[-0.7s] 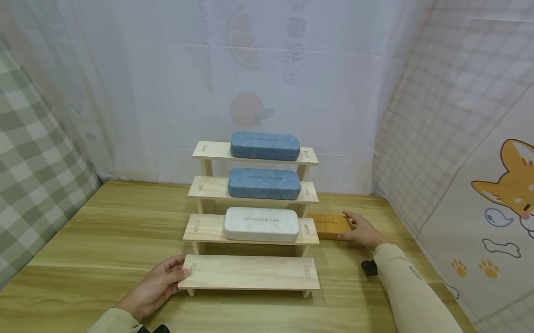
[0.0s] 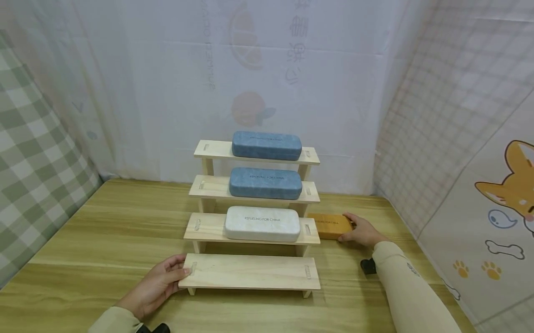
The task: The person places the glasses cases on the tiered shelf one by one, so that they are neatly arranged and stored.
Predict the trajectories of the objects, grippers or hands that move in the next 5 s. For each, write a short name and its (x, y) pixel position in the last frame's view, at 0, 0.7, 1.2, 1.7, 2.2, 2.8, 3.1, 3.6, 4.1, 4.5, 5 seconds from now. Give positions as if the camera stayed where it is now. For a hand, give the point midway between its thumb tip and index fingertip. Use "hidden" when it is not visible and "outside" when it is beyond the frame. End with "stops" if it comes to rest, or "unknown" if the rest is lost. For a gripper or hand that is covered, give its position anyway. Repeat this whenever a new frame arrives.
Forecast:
orange glasses case: (327, 226) (332, 227) (342, 227) (359, 234) (369, 244) (368, 256) (362, 263) (337, 270) (309, 271) (291, 270) (274, 268)
right hand: (347, 228) (352, 230) (367, 231) (387, 240) (398, 250) (401, 264) (394, 269) (369, 275) (340, 275) (321, 272) (302, 269)

